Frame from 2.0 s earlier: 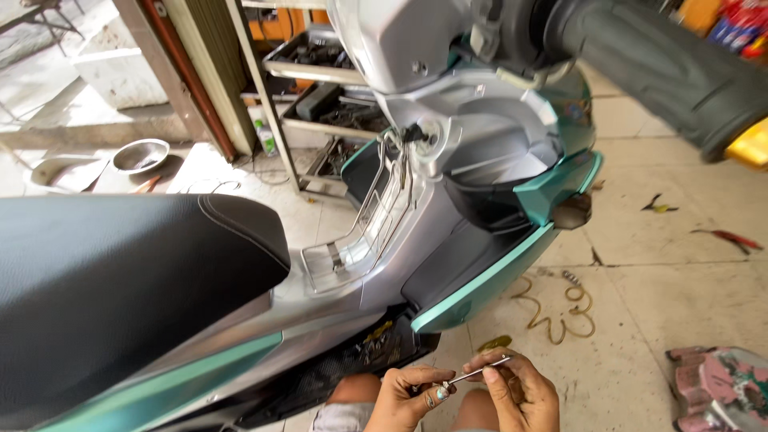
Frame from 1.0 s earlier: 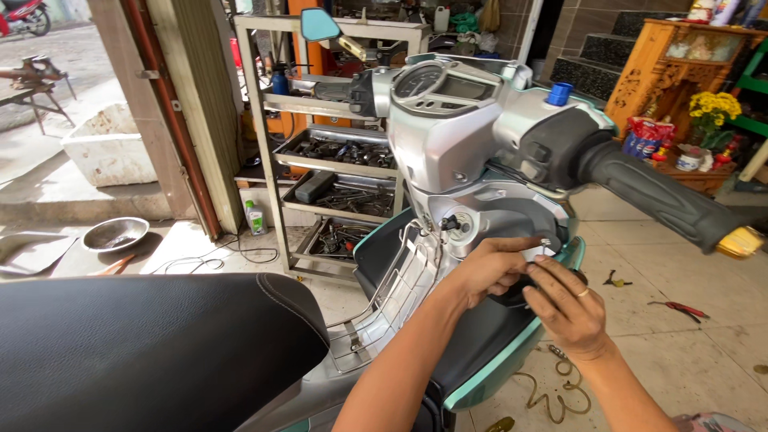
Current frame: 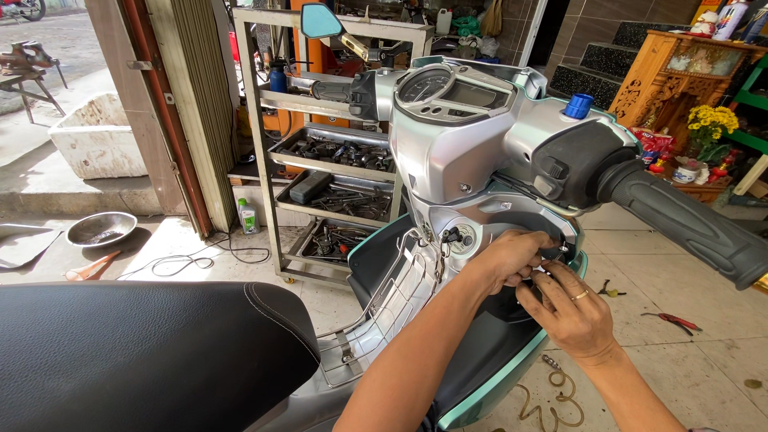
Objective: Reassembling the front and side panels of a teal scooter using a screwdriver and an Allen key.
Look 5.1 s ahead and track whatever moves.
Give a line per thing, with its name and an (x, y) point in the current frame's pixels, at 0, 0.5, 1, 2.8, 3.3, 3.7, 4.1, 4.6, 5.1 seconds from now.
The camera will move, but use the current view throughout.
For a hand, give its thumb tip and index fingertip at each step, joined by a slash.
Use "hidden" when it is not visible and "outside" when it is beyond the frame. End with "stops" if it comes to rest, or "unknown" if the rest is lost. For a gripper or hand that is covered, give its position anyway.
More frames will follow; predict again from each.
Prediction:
silver Allen key: (539, 271) (542, 269) hidden (548, 270) hidden hidden hidden (531, 275) (614, 313)
left hand: (550, 247)/(555, 255) (557, 248)/(551, 257) (561, 244)/(557, 256) (522, 262)/(521, 276) unknown
right hand: (529, 283)/(522, 288) (523, 278)/(522, 286) (543, 277)/(520, 274) (553, 262)/(543, 245) unknown

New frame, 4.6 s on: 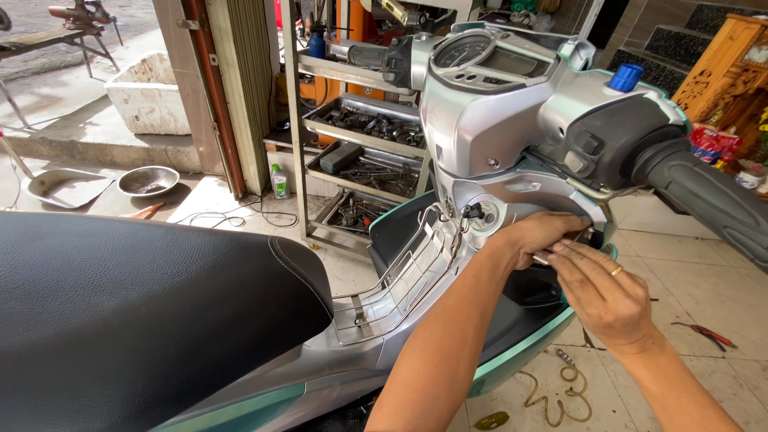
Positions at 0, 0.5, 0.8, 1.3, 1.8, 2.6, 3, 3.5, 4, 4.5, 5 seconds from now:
silver Allen key: (544, 258) (628, 307) (656, 369) outside outside (412, 408) stops
small silver screw: hidden hidden hidden hidden hidden hidden (369, 413) outside outside outside outside
left hand: (592, 226)/(590, 236) (598, 238)/(594, 242) (596, 241)/(594, 246) (597, 236)/(582, 240) (392, 371)/(385, 372) outside outside outside outside outside outside
right hand: (558, 263)/(552, 257) (627, 296)/(631, 296) (670, 381)/(683, 384) outside outside (372, 419)/(373, 414) (372, 418)/(373, 415) outside outside outside unknown

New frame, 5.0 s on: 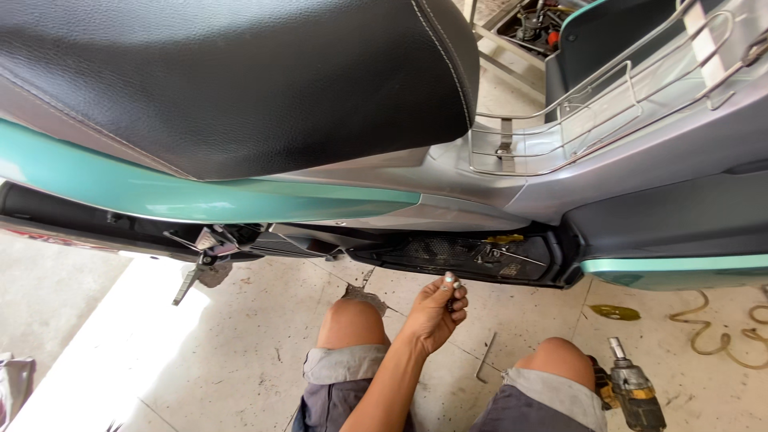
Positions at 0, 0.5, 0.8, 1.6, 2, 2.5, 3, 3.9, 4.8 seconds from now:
small silver screw: (457, 284) (477, 298) (500, 333) hidden hidden hidden hidden (599, 429) (580, 405)
left hand: (453, 278)/(455, 290) (475, 310)/(478, 306) (500, 341)/(500, 335) (551, 393)/(539, 374) (563, 405)/(548, 383) (560, 400)/(550, 382) (560, 395)/(545, 379) (569, 387)/(565, 381) (566, 397)/(570, 368)

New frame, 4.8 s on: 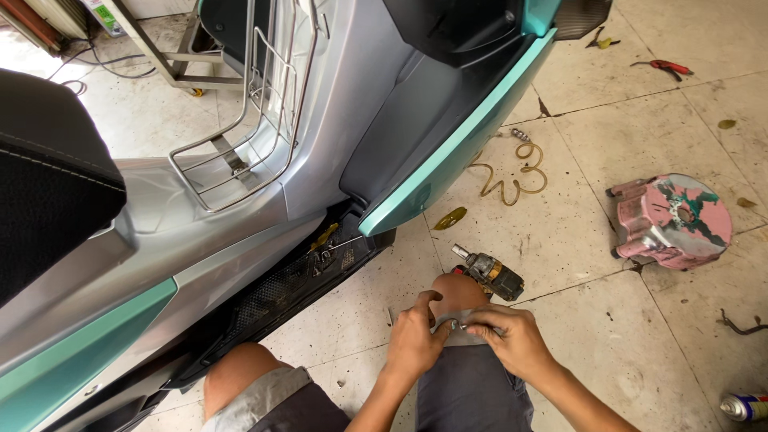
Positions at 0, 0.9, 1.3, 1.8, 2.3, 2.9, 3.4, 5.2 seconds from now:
small silver screw: (463, 326) hidden hidden hidden hidden hidden (491, 363) (389, 308)
left hand: (452, 328)/(440, 302) (452, 319)/(447, 322) (449, 318)/(444, 321) (450, 320)/(447, 323) (447, 316)/(441, 318) (441, 312)/(434, 314) (497, 376)/(500, 359) (392, 317)/(389, 305)
right hand: (468, 334)/(464, 325) (483, 323)/(484, 329) (478, 361)/(475, 356) (494, 375)/(480, 358) (486, 394)/(481, 396) (495, 391)/(483, 394) (496, 371)/(481, 361) unknown

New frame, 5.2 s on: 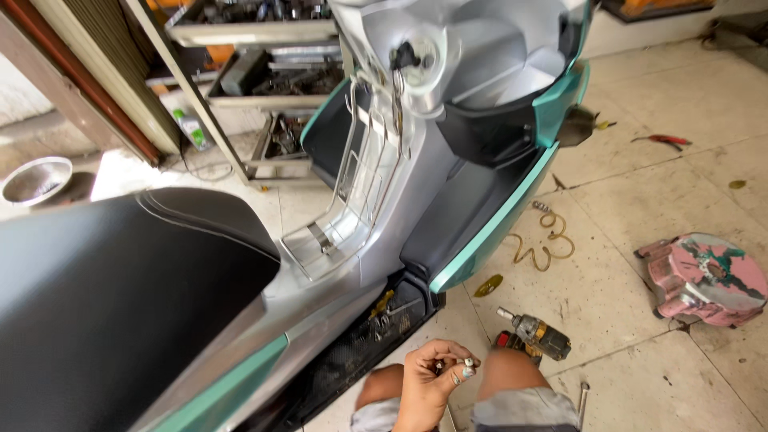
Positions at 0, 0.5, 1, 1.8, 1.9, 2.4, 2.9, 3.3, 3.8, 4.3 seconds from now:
yellow and red screwdriver: hidden (709, 418) outside (333, 122) (337, 106) (414, 139) (429, 137) (421, 95) (412, 102) (422, 93)
small silver screw: (469, 362) (456, 300) (495, 303) hidden hidden hidden hidden hidden hidden hidden
left hand: (474, 369)/(468, 360) (460, 315)/(459, 302) (496, 305)/(508, 302) (490, 136)/(523, 93) (508, 109)/(535, 71) (541, 74)/(570, 51) (525, 88)/(548, 51) (416, 124)/(429, 101) (388, 188)/(364, 154) (397, 162)/(370, 178)

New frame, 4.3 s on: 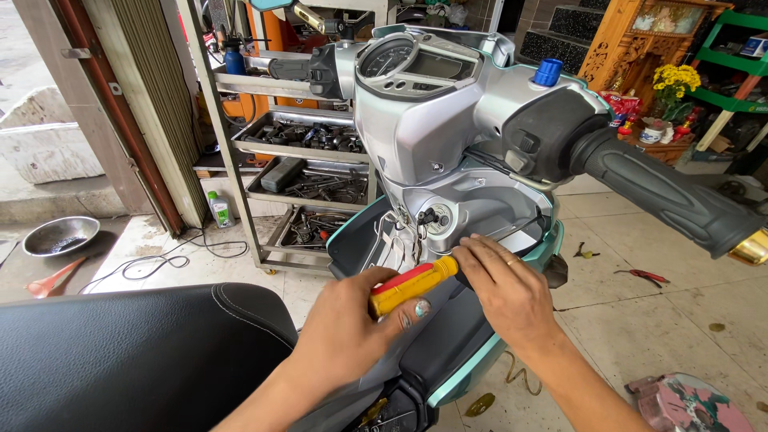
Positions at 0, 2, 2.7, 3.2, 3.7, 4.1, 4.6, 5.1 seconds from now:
yellow and red screwdriver: (444, 268) hidden outside outside outside outside outside outside
left hand: (421, 300)/(399, 305) (77, 384)/(87, 372) outside outside outside outside outside outside

